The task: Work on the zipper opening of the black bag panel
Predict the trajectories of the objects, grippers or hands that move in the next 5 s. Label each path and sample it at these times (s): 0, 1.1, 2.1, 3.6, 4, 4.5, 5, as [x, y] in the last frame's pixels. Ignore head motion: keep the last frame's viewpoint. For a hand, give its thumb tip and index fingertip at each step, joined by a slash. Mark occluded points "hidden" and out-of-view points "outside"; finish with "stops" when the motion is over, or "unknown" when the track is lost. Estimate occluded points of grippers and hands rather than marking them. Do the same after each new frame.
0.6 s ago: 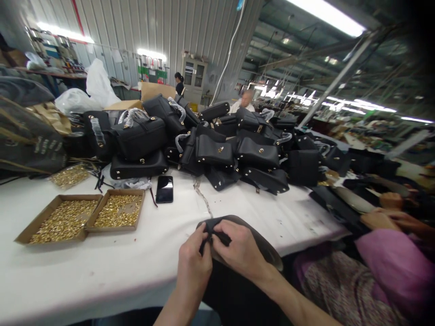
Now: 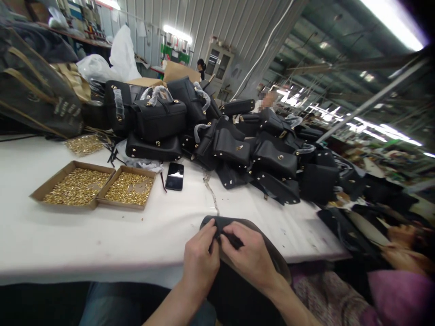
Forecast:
black bag panel: [238, 276] [232, 281] [242, 275] [243, 280] [242, 278] [243, 276] [247, 280]
left hand: [213, 236]/[220, 226] [212, 236]/[219, 223] [220, 230]/[225, 232] [220, 229]/[220, 236] [220, 226]/[223, 233] [215, 225]/[221, 229] [217, 233]/[221, 233]
right hand: [225, 233]/[224, 236] [222, 237]/[220, 233] [230, 229]/[229, 230] [233, 232]/[234, 233] [232, 231]/[233, 231] [229, 230]/[230, 230] [230, 229]/[229, 229]

